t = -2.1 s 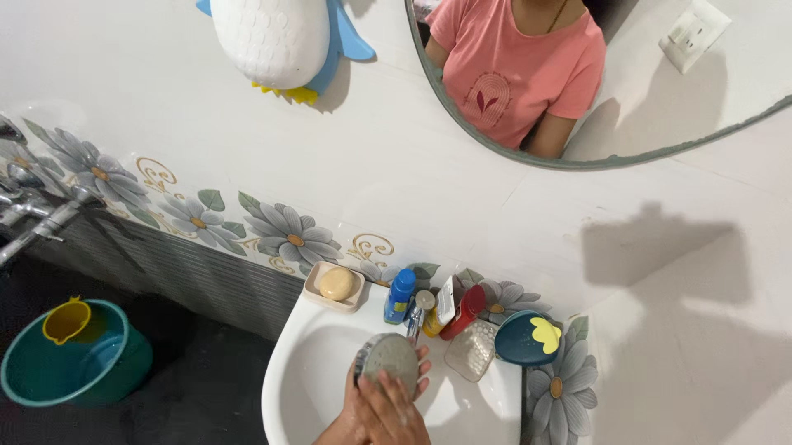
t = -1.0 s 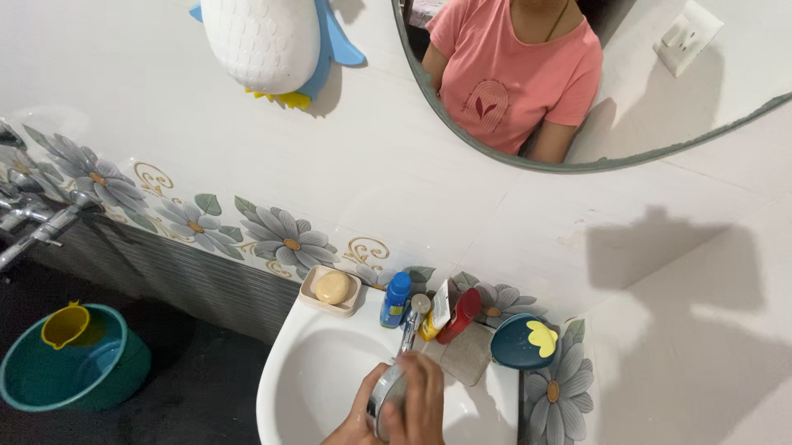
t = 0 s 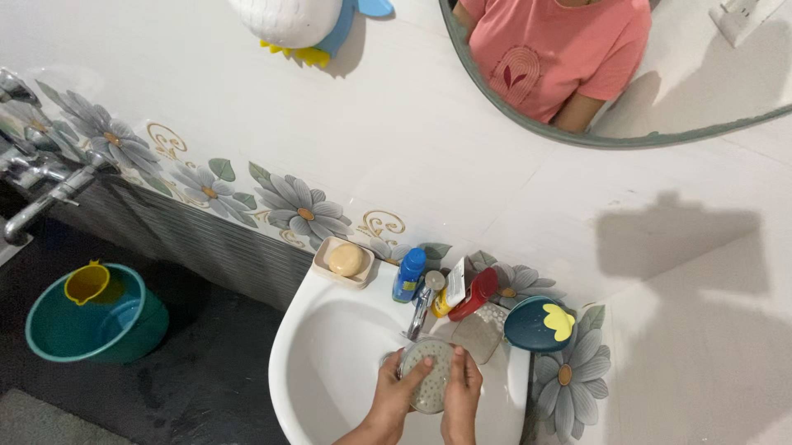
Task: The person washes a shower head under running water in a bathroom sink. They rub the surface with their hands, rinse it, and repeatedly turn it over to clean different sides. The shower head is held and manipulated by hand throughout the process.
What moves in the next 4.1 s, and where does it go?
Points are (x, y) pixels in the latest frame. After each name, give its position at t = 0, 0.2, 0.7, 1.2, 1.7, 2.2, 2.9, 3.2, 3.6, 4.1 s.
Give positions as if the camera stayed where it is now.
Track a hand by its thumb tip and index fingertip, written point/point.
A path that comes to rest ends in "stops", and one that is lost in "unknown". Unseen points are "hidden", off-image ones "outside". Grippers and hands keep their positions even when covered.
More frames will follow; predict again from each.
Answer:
round chrome shower head: (429, 375) (426, 371) (427, 380) (418, 386) (414, 368) (425, 357) (416, 356) (426, 386) (422, 369) (421, 353)
left hand: (425, 357)/(420, 353) (421, 352)/(419, 349) (433, 359)/(429, 357) (430, 369)/(424, 363) (429, 355)/(423, 351) (436, 350)/(430, 340) (430, 349)/(425, 342) (442, 379)/(435, 354) (441, 361)/(430, 347) (433, 346)/(425, 339)
right hand: (455, 349)/(442, 346) (438, 360)/(440, 340) (441, 350)/(430, 338) (433, 352)/(418, 343) (436, 359)/(439, 338) (452, 346)/(447, 330) (438, 361)/(442, 335) (440, 343)/(424, 334) (452, 353)/(444, 336) (452, 352)/(449, 332)

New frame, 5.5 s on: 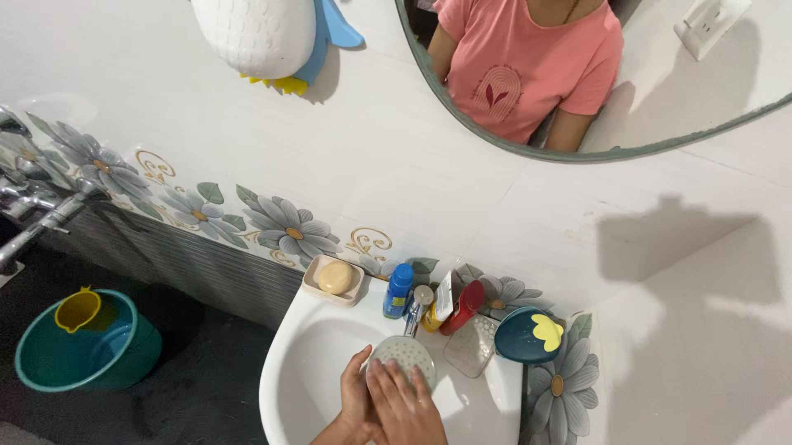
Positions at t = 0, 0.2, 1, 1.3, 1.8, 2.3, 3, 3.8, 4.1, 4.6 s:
round chrome shower head: (401, 368) (404, 382) (414, 408) (401, 411) (404, 413) (402, 412) (390, 399) (390, 406) stops
left hand: (371, 346)/(405, 355) (390, 357)/(408, 360) (408, 381)/(411, 387) (392, 386)/(397, 395) (404, 402)/(397, 392) (402, 401)/(397, 393) (375, 384)/(398, 398) (384, 387)/(393, 395) stops
right hand: (367, 415)/(381, 364) (397, 399)/(424, 356) (425, 391)/(424, 395) (403, 416)/(410, 401) (408, 400)/(420, 393) (420, 387)/(411, 400) (405, 407)/(407, 395) (405, 405)/(405, 401) stops

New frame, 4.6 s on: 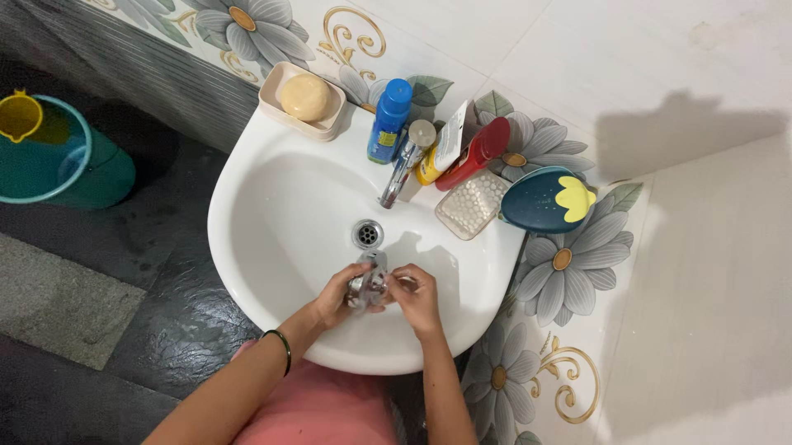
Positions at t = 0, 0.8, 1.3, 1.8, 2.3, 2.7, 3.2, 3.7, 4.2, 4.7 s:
left hand: (366, 261)/(380, 269) (371, 264)/(379, 275) (370, 259)/(375, 272) (368, 259)/(374, 272) (370, 261)/(373, 270) (354, 259)/(384, 252) (353, 272)/(373, 267) (352, 272)/(369, 268) (345, 270)/(404, 240) (356, 271)/(409, 253)
right hand: (385, 279)/(388, 279) (381, 278)/(388, 267) (382, 281)/(382, 265) (385, 283)/(383, 268) (370, 280)/(390, 277) (377, 278)/(395, 278) (362, 287)/(388, 281) (361, 282)/(385, 284) (389, 281)/(394, 286) (386, 282)/(390, 289)

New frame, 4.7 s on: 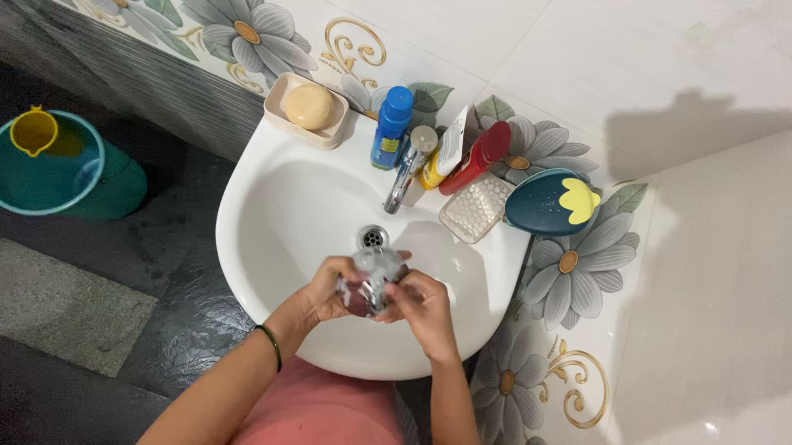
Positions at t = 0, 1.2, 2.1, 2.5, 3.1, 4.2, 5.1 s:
round chrome shower head: (372, 281) (375, 279) (387, 281) (369, 272) (375, 267) (374, 270) (380, 258)
left hand: (356, 276)/(409, 258) (356, 275)/(408, 256) (370, 289)/(411, 252) (372, 255)/(389, 259) (383, 267)/(392, 241) (360, 276)/(395, 229) (357, 279)/(402, 203)
right hand: (386, 286)/(391, 293) (400, 289)/(398, 288) (396, 281)/(403, 289) (389, 288)/(391, 277) (396, 289)/(397, 280) stops

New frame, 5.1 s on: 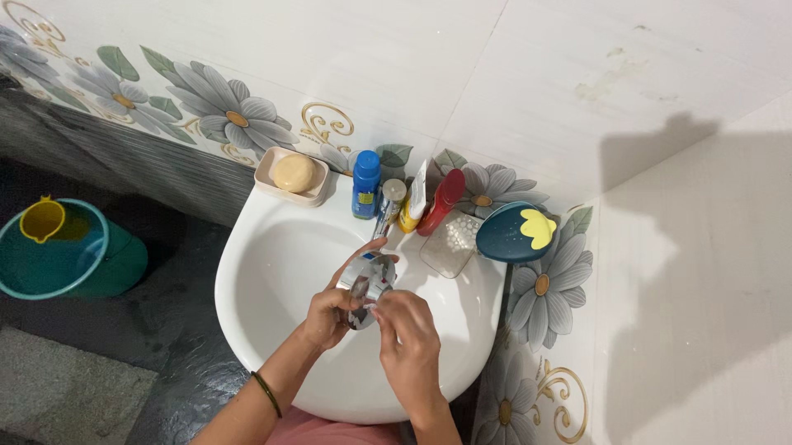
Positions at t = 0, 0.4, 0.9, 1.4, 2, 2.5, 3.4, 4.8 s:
round chrome shower head: (366, 289) (361, 288) (362, 303) (360, 303) (358, 294) (357, 290) (367, 299) (355, 314)
left hand: (346, 308)/(383, 241) (330, 308)/(377, 238) (322, 320)/(391, 250) (315, 315)/(391, 246) (320, 294)/(388, 242) (325, 291)/(375, 237) (353, 304)/(392, 260) (320, 311)/(381, 276)
right hand: (379, 314)/(382, 307) (401, 325)/(393, 328) (392, 333)/(378, 315) (394, 336)/(377, 316) (407, 344)/(373, 299) (379, 331)/(384, 291) (370, 331)/(370, 308) (378, 357)/(368, 286)

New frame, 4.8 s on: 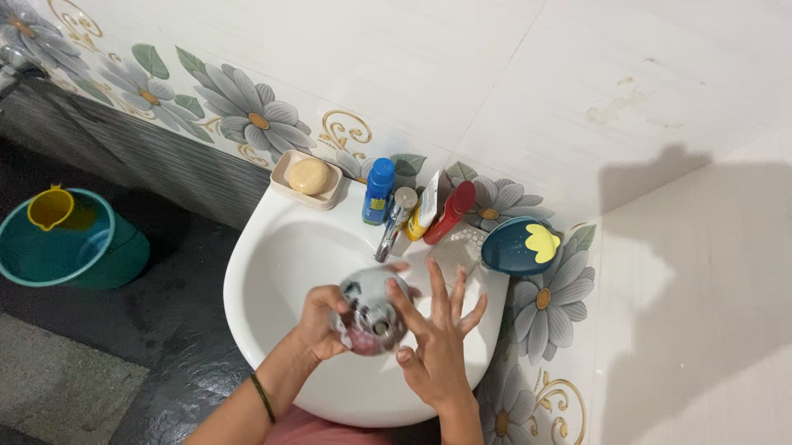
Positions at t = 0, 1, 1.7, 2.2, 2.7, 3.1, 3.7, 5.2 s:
round chrome shower head: (372, 310) (381, 294) (372, 295) (375, 279) (403, 315) (392, 321) (391, 311) (395, 311)
left hand: (339, 306)/(396, 277) (355, 263)/(384, 272) (351, 279)/(382, 263) (354, 271)/(370, 264) (403, 302)/(393, 285) (393, 280)/(389, 291) (385, 280)/(387, 272) (378, 290)/(387, 278)
right hand: (397, 349)/(386, 285) (318, 334)/(356, 275) (387, 304)/(397, 260) (381, 313)/(402, 277) (437, 290)/(424, 282) (419, 288)/(413, 291) (416, 291)/(402, 295) (420, 296)/(408, 285)

